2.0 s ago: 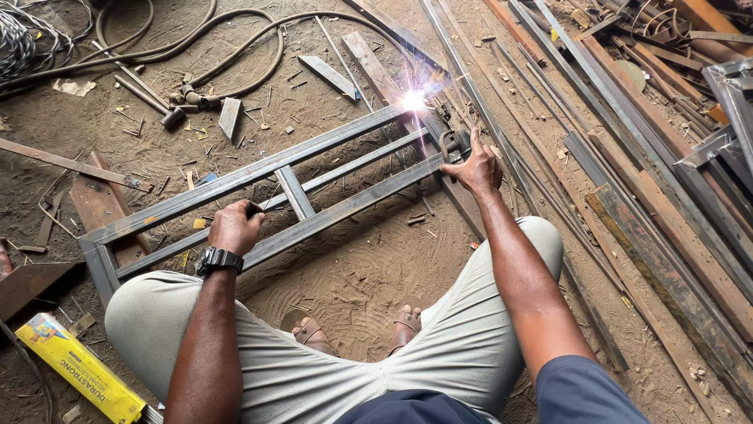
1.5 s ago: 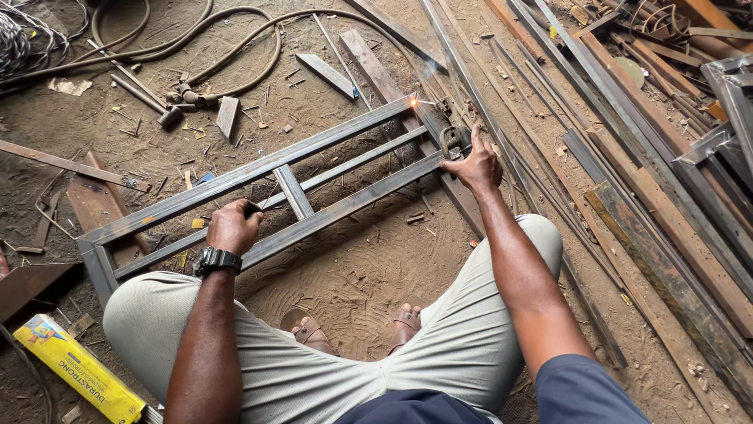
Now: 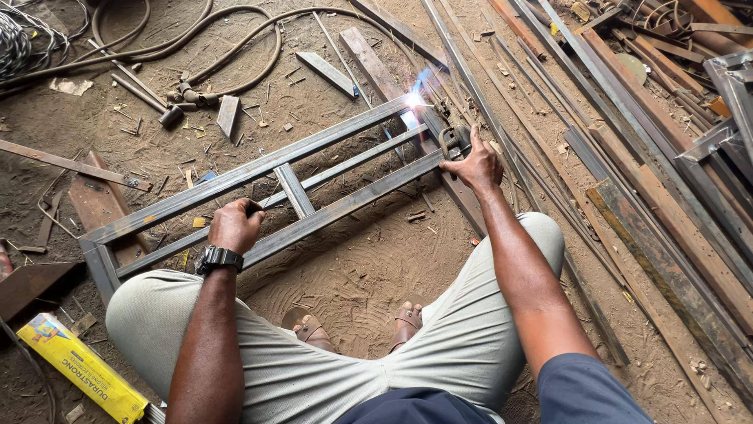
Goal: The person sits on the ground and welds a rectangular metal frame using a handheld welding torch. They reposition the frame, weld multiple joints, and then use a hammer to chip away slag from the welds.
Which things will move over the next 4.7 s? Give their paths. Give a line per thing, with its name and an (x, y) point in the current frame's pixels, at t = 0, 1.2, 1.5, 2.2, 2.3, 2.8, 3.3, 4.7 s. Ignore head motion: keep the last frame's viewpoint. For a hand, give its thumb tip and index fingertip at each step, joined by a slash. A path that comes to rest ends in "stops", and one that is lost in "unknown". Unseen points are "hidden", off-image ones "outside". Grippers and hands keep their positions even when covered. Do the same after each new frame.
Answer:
welding electrode holder: (453, 137) (483, 152) (480, 148) (478, 150) (478, 150) (478, 150) (479, 149) (486, 151)
small dark welding glass: (253, 208) (271, 195) (262, 195) (263, 198) (263, 198) (264, 198) (264, 197) (254, 194)
left hand: (261, 215)/(258, 213) (281, 199)/(275, 196) (270, 198)/(264, 197) (273, 203)/(265, 203) (273, 203)/(265, 203) (274, 203)/(267, 203) (273, 203)/(266, 202) (268, 189)/(258, 200)
right hand: (439, 163)/(478, 121) (468, 179)/(509, 148) (463, 177)/(504, 144) (459, 178)/(502, 142) (459, 179)/(502, 142) (458, 179)/(502, 144) (460, 178)/(502, 145) (467, 176)/(509, 150)

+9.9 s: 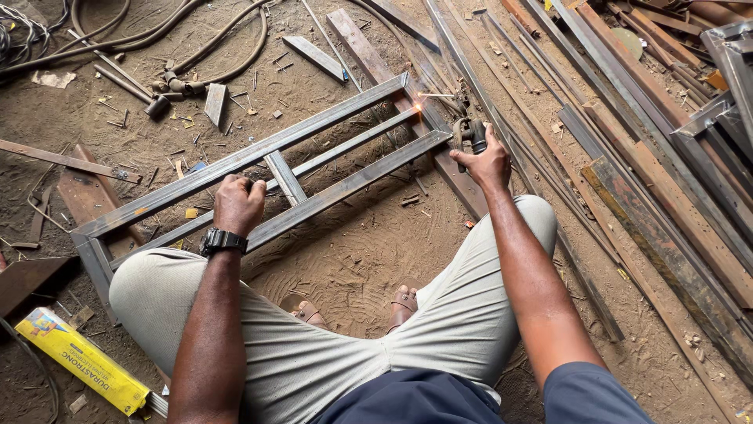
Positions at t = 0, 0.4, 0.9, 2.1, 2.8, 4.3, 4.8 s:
welding electrode holder: (471, 127) (468, 132) (467, 134) (468, 134) (487, 140) (488, 159) (474, 161)
small dark welding glass: (251, 184) (250, 182) (252, 182) (252, 181) (255, 180) (273, 175) (273, 175)
left hand: (262, 181)/(256, 190) (261, 185)/(256, 187) (264, 183)/(257, 186) (264, 179)/(258, 183) (267, 182)/(260, 182) (285, 178)/(280, 179) (288, 177)/(281, 180)
right hand: (449, 153)/(493, 124) (448, 159)/(490, 126) (448, 161)/(489, 127) (448, 161)/(491, 127) (469, 170)/(503, 141) (471, 182)/(509, 157) (466, 195)/(496, 154)

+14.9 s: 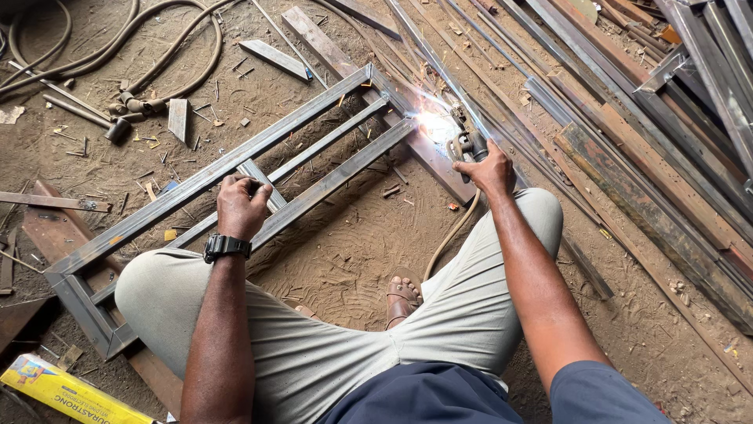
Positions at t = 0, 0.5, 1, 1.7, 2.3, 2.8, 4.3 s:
welding electrode holder: (471, 140) (468, 141) (467, 142) (470, 140) (468, 141) (479, 132) (325, 161)
small dark welding glass: (254, 186) (255, 187) (256, 188) (254, 187) (250, 186) (250, 182) (159, 266)
left hand: (269, 187)/(261, 188) (267, 192)/(263, 190) (266, 195)/(264, 192) (268, 188)/(260, 190) (265, 184)/(257, 189) (266, 184)/(258, 187) (175, 255)/(170, 262)
right hand: (454, 167)/(489, 140) (453, 167)/(490, 139) (452, 169)/(489, 141) (452, 167)/(492, 138) (453, 169)/(490, 140) (458, 159)/(501, 132) (344, 194)/(338, 146)

